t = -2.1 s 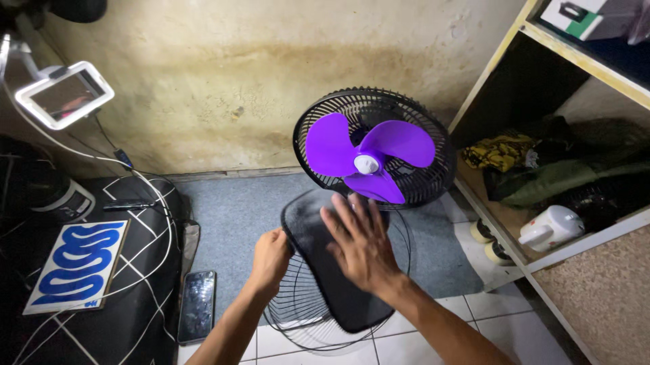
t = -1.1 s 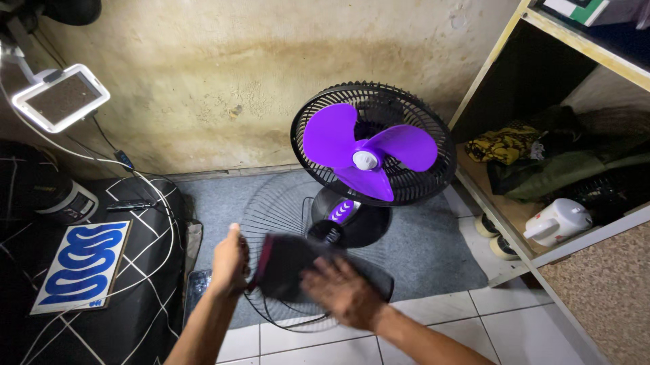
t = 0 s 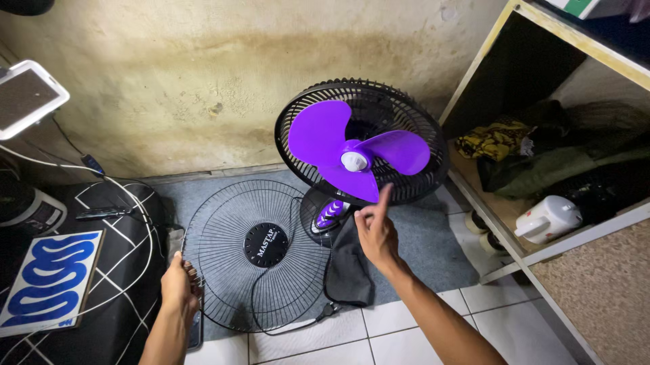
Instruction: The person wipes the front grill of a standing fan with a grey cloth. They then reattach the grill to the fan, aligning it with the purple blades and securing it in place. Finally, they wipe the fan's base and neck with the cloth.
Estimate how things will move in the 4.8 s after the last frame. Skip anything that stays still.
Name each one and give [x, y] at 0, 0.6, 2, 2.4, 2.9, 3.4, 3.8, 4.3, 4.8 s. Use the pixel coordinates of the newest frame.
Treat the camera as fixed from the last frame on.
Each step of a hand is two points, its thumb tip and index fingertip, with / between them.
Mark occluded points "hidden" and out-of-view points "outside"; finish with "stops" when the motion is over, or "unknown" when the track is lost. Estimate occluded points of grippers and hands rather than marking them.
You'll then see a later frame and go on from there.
black wire front fan grill: [264, 251] [269, 253] [278, 254] [280, 254] [290, 261] [297, 226] [347, 183] [361, 160] [362, 158]
left hand: [178, 252]/[184, 269] [188, 253]/[193, 271] [196, 249]/[201, 266] [199, 249]/[202, 266] [211, 242]/[208, 265] [206, 189]/[221, 204] [260, 178]/[267, 169] [276, 149]/[280, 136] [285, 147]/[280, 137]
right hand: [356, 216]/[384, 188] [348, 241]/[353, 226] [366, 204]/[403, 168] [356, 237]/[364, 215] [354, 227]/[349, 230] [373, 239]/[385, 227] [417, 226]/[422, 215] [416, 211]/[451, 193] [413, 207]/[444, 191]

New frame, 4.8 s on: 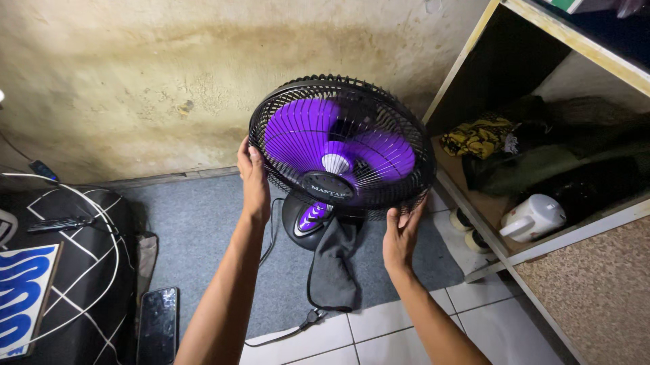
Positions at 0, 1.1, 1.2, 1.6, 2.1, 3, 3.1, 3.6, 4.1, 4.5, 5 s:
black wire front fan grill: [337, 157] [329, 158] [329, 157] [334, 152] [319, 155] [308, 156] [314, 156] [325, 150] [322, 138] stops
black fan with purple blades: [339, 161] [333, 160] [333, 159] [335, 152] [311, 148] [294, 150] [300, 150] [316, 146] stops
left hand: [253, 148]/[248, 137] [245, 151]/[256, 142] [246, 150]/[256, 145] [250, 152]/[254, 149] [262, 159]/[258, 153] [243, 137]/[243, 128] [244, 139]/[244, 131] [249, 139]/[248, 139] [273, 102]/[269, 98] [271, 98]/[268, 99] [286, 99]/[288, 84]
right hand: [392, 209]/[425, 191] [383, 203]/[386, 179] [385, 203]/[386, 181] [389, 192]/[419, 145] [272, 129]/[291, 52] [258, 137]/[269, 90] [258, 139]/[272, 91] [266, 156]/[280, 121] [319, 131]/[366, 75] [319, 146]/[351, 102] [319, 149]/[345, 100]

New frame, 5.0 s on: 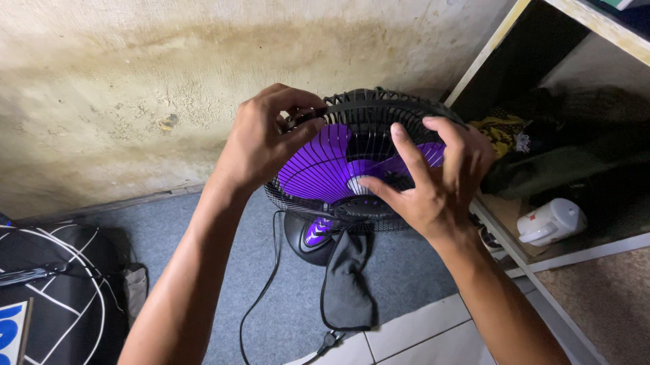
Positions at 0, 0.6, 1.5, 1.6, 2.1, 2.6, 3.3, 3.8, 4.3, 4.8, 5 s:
left hand: [319, 125]/[319, 105] [339, 165]/[326, 99] [337, 151]/[331, 106] [318, 119]/[325, 104] [328, 117]/[326, 104] [323, 116]/[316, 113] [325, 118]/[328, 102] [281, 177]/[258, 125] [288, 216]/[282, 180] [305, 224]/[306, 208] [301, 221]/[296, 201]
right hand: [359, 182]/[396, 127] [361, 169]/[418, 92] [357, 169]/[402, 103] [357, 168]/[403, 103] [357, 165]/[405, 99] [354, 169]/[403, 107] [353, 169]/[403, 103] [358, 167]/[409, 92] [338, 274]/[359, 257] [337, 230]/[332, 216] [332, 230]/[334, 221]

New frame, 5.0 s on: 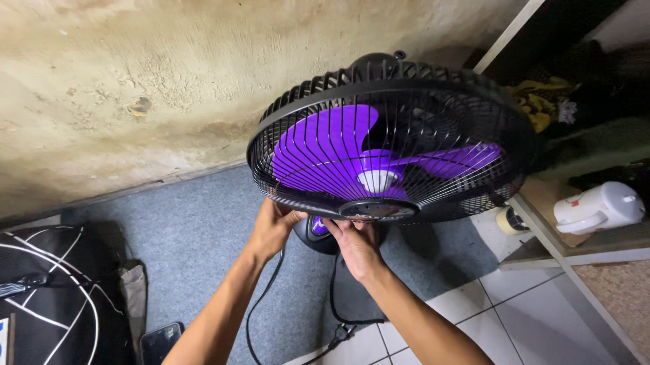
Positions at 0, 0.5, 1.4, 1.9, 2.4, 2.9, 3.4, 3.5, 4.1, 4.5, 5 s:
black wire front fan grill: [384, 164] [396, 146] [384, 162] [383, 163] [380, 163] [384, 164] [384, 164] [381, 164] [384, 164] [381, 164] [378, 159]
black fan with purple blades: [379, 170] [390, 154] [381, 171] [379, 172] [378, 171] [378, 172] [373, 174] [371, 174] [374, 176] [374, 175] [377, 170]
left hand: [306, 211]/[300, 188] [312, 204]/[291, 178] [309, 208]/[313, 200] [250, 183]/[257, 167] [266, 192]/[250, 159] [254, 188]/[250, 170] [251, 191]/[242, 167] [250, 190]/[241, 167] [242, 171]/[237, 156] [257, 145]/[261, 115] [251, 133]/[260, 109]
right hand: [342, 222]/[344, 211] [349, 217]/[351, 198] [370, 230]/[349, 216] [313, 274]/[328, 235] [278, 258]/[288, 207] [280, 256]/[287, 231] [272, 212]/[274, 187] [273, 212]/[274, 187] [296, 230]/[321, 214] [532, 171]/[513, 139] [517, 161]/[493, 142]

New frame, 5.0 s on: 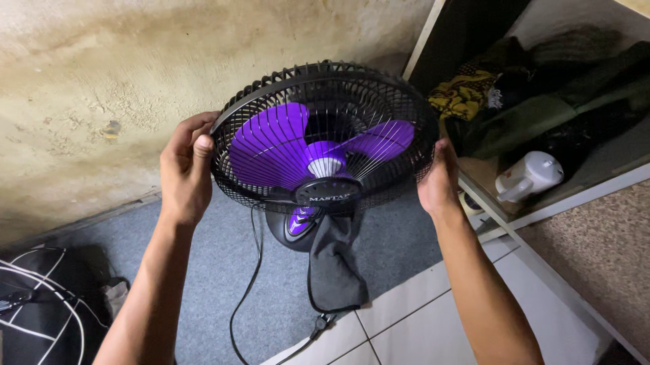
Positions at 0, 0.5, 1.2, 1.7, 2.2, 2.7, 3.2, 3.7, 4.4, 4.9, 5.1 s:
left hand: [208, 135]/[215, 117] [236, 170]/[188, 136] [263, 169]/[215, 136] [286, 157]/[223, 95] [298, 155]/[232, 100] [293, 145]/[230, 99] [282, 156]/[227, 108] [283, 154]/[227, 112] [289, 156]/[225, 117] [300, 163]/[219, 115] [301, 167]/[221, 120]
right hand: [444, 140]/[425, 127] [401, 178]/[436, 160] [422, 186]/[431, 173] [393, 192]/[418, 162] [394, 191]/[419, 162] [412, 176]/[421, 160] [416, 172]/[422, 163] [418, 167]/[425, 162] [403, 178]/[424, 156] [383, 190]/[421, 152] [366, 185]/[432, 144]

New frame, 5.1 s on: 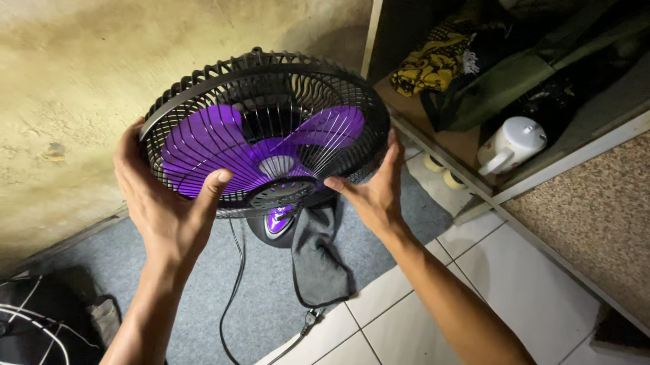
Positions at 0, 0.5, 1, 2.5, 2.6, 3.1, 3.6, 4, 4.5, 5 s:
black wire front fan grill: [269, 147] [273, 149] [269, 153] [269, 178] [271, 179] [274, 178] [275, 176] [270, 173] [272, 169] [271, 189]
black fan with purple blades: [274, 155] [277, 158] [276, 162] [278, 181] [280, 182] [282, 180] [281, 180] [277, 178] [277, 174] [277, 186]
left hand: [234, 174]/[134, 131] [233, 178]/[132, 130] [266, 225]/[264, 210] [295, 213]/[298, 210] [296, 213]/[298, 209] [305, 213]/[308, 209] [310, 219]/[304, 209] [301, 216]/[295, 205] [304, 211]/[296, 198] [287, 218]/[296, 212]
right hand: [326, 180]/[394, 127] [349, 181]/[391, 135] [348, 198]/[352, 166] [340, 218]/[336, 214] [340, 220]/[333, 218] [330, 219]/[326, 219] [332, 216]/[324, 215] [328, 221]/[318, 217] [334, 222]/[323, 215] [344, 228]/[338, 223]

